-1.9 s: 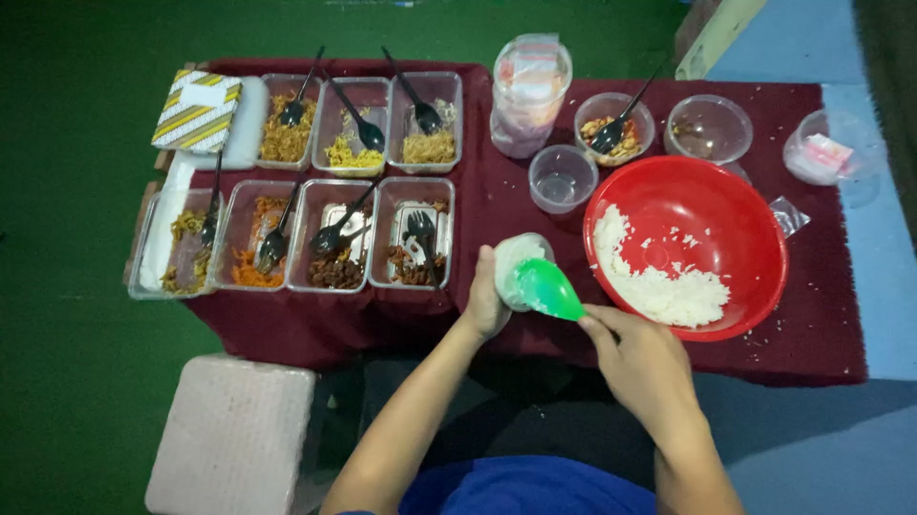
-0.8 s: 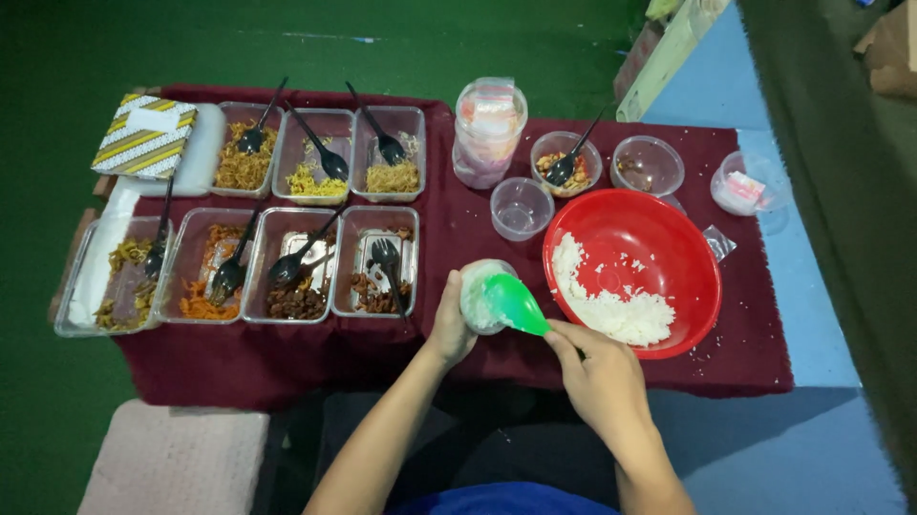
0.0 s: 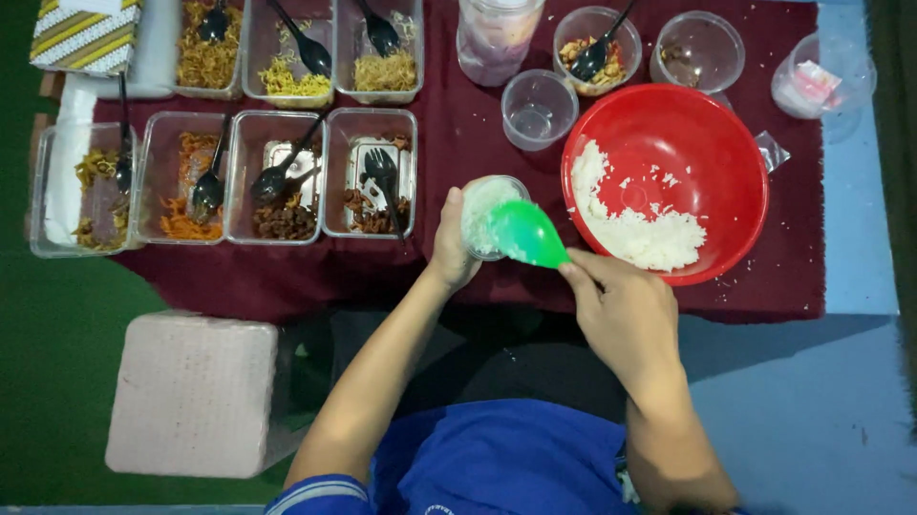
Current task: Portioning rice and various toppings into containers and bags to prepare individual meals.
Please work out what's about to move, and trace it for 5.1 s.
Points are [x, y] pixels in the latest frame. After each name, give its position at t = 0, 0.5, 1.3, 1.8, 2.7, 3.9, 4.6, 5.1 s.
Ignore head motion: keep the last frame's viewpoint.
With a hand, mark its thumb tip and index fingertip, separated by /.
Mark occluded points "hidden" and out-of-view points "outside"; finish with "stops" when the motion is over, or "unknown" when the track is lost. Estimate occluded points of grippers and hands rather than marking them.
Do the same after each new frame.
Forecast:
green rice scoop: [539, 240] [528, 232] [527, 231] [529, 231] [664, 183] [604, 190] [602, 201] [539, 201]
left hand: [453, 189]/[500, 177] [455, 188]/[497, 176] [459, 189]/[496, 177] [460, 185]/[496, 174] [449, 186]/[497, 180] [472, 193]/[517, 174] [461, 185]/[523, 192] [442, 181]/[515, 207]
right hand: [569, 266]/[562, 251] [558, 255]/[548, 243] [550, 260]/[557, 239] [552, 260]/[557, 239] [683, 217]/[688, 205] [624, 227]/[630, 204] [637, 229]/[624, 215] [575, 238]/[568, 227]

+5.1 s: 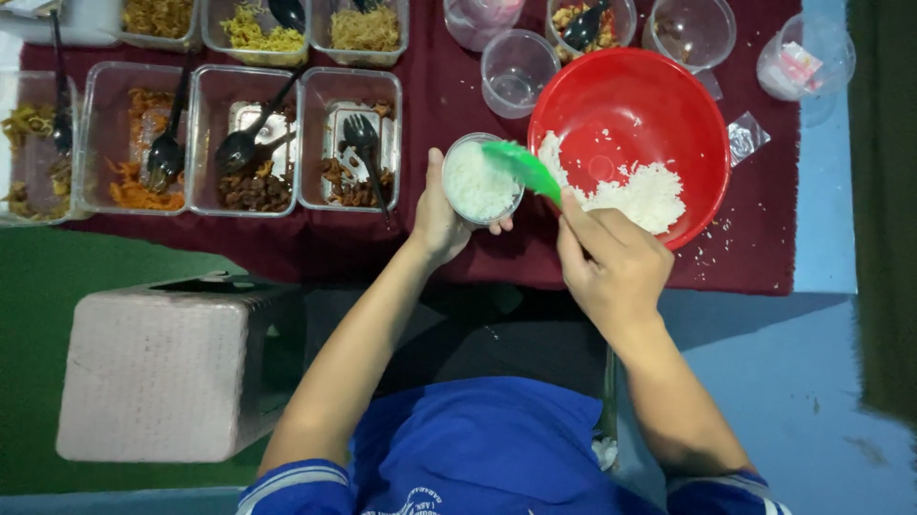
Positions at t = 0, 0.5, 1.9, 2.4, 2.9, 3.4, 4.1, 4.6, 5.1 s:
green rice scoop: [534, 175] [537, 175] [508, 211] [509, 214] [524, 202] [502, 168] [571, 159] [596, 182] [571, 186]
red bowl of rice: [629, 152] [629, 152] [629, 152] [629, 152] [629, 152] [629, 152] [641, 159] [643, 168] [630, 169]
left hand: [431, 150]/[506, 181] [433, 151]/[496, 169] [434, 157]/[480, 159] [434, 151]/[468, 145] [440, 159]/[480, 143] [436, 159]/[475, 143] [433, 160]/[485, 152] [430, 159]/[490, 152] [432, 156]/[494, 149]
right hand: [570, 214]/[563, 202] [571, 217]/[564, 202] [544, 242]/[538, 224] [547, 248]/[527, 230] [553, 238]/[552, 216] [543, 210]/[527, 197] [556, 239]/[597, 182] [583, 265]/[619, 203] [599, 273]/[601, 203]

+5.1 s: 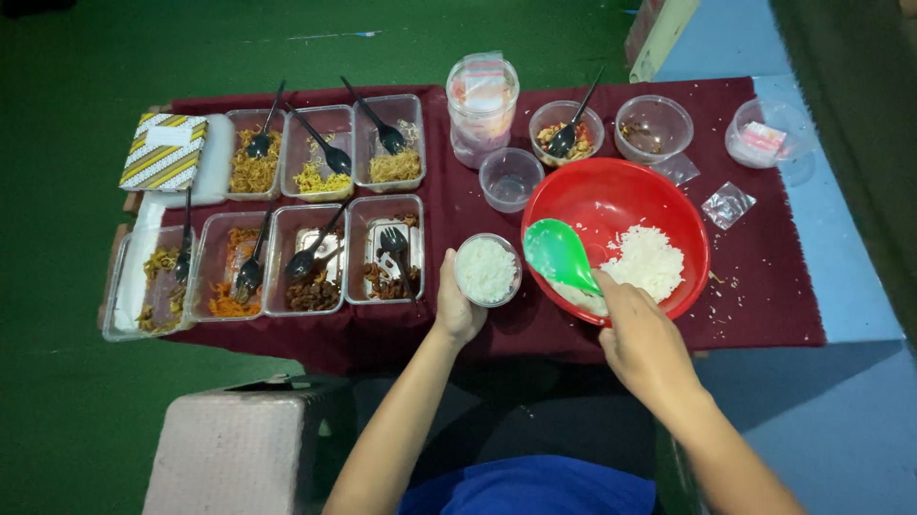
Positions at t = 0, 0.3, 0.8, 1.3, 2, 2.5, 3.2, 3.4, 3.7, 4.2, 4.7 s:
green rice scoop: [567, 262] [600, 259] [639, 254] [581, 242] [509, 275] [517, 278] [514, 289] [515, 286] [519, 281] [516, 287] [523, 276]
red bowl of rice: [616, 242] [631, 244] [637, 251] [636, 250] [657, 241] stops
left hand: [449, 251]/[499, 240] [447, 251]/[488, 238] [442, 249]/[488, 238] [445, 246]/[482, 241] [455, 250]/[475, 240] [462, 253]/[484, 243] [470, 249]/[497, 240] [467, 249]/[495, 242] [467, 252]/[498, 248] [464, 247]/[502, 250] [460, 248]/[501, 243]
right hand: [608, 336]/[596, 273] [640, 343]/[632, 274] [697, 337]/[673, 266] [565, 317]/[606, 257] [533, 300]/[524, 290] [549, 300]/[539, 292] [548, 306]/[542, 294] [550, 303]/[542, 295] [551, 301]/[543, 292] [551, 303]/[539, 294] [555, 297]/[543, 288]

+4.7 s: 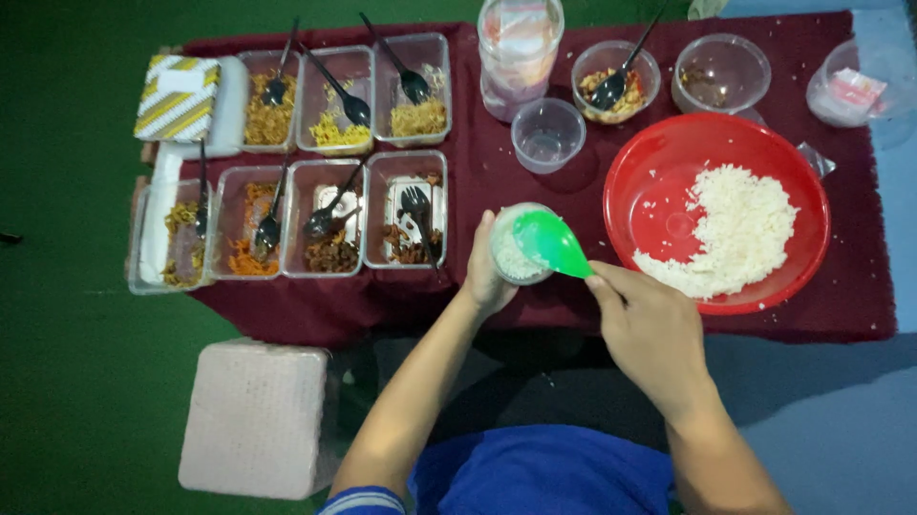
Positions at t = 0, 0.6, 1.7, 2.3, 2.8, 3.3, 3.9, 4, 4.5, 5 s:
left hand: [488, 213]/[534, 209] [489, 211]/[527, 200] [494, 210]/[527, 207] [492, 208]/[528, 222] [492, 201]/[531, 223] [491, 203]/[535, 234] [490, 206]/[532, 242] [492, 202]/[531, 234] [493, 206]/[536, 228] [494, 220]/[525, 208]

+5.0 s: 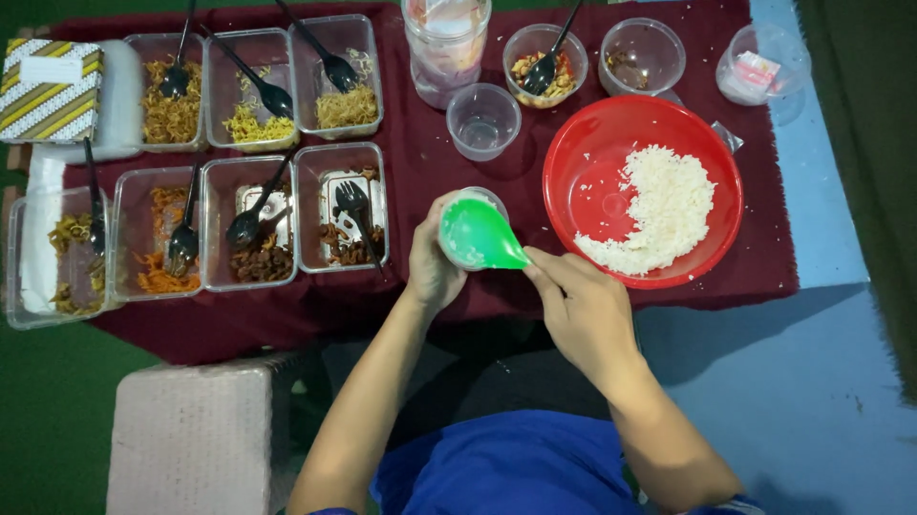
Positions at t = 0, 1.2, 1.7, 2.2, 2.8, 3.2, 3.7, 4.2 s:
green rice scoop: [493, 240] [497, 244] [499, 235] [488, 246] [497, 242] [494, 242] [505, 249] [496, 259]
right hand: [532, 267]/[516, 250] [531, 265]/[527, 252] [530, 264]/[529, 249] [517, 270]/[516, 256] [531, 265]/[518, 256] [529, 262]/[517, 260] [544, 270]/[531, 266] [533, 278]/[522, 268]

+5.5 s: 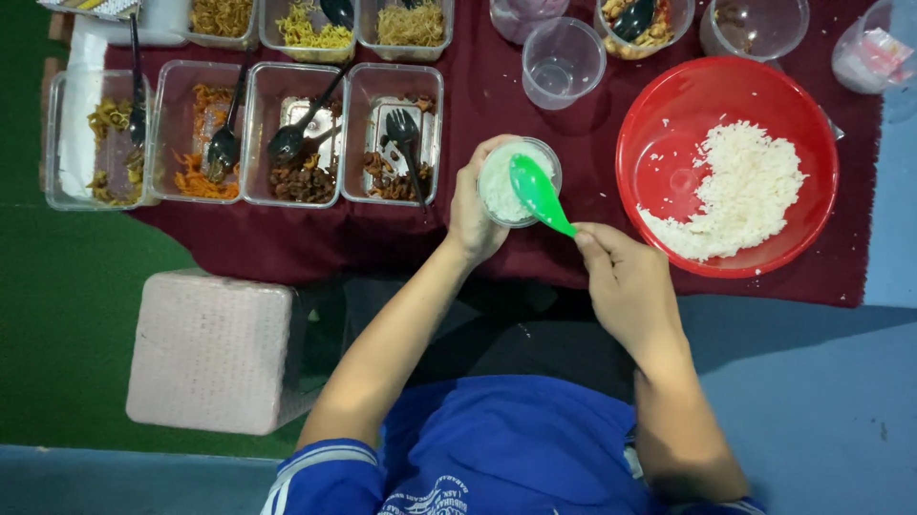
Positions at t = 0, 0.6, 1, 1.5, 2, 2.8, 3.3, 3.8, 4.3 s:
green rice scoop: [546, 202] [547, 210] [557, 207] [565, 205] [564, 207] [598, 177] [575, 184] [555, 200] [556, 206]
left hand: [480, 158]/[509, 137] [485, 157]/[518, 134] [488, 155]/[528, 156] [489, 153]/[531, 154] [482, 154]/[520, 150] [485, 150]/[525, 138] [483, 154]/[515, 137] [479, 157]/[509, 135] [473, 152]/[527, 154]
right hand: [588, 234]/[567, 227] [583, 240]/[573, 227] [587, 238]/[587, 219] [597, 242]/[599, 221] [598, 241]/[597, 225] [620, 217]/[630, 199] [608, 220]/[598, 207] [595, 232]/[577, 219] [598, 233]/[577, 221]

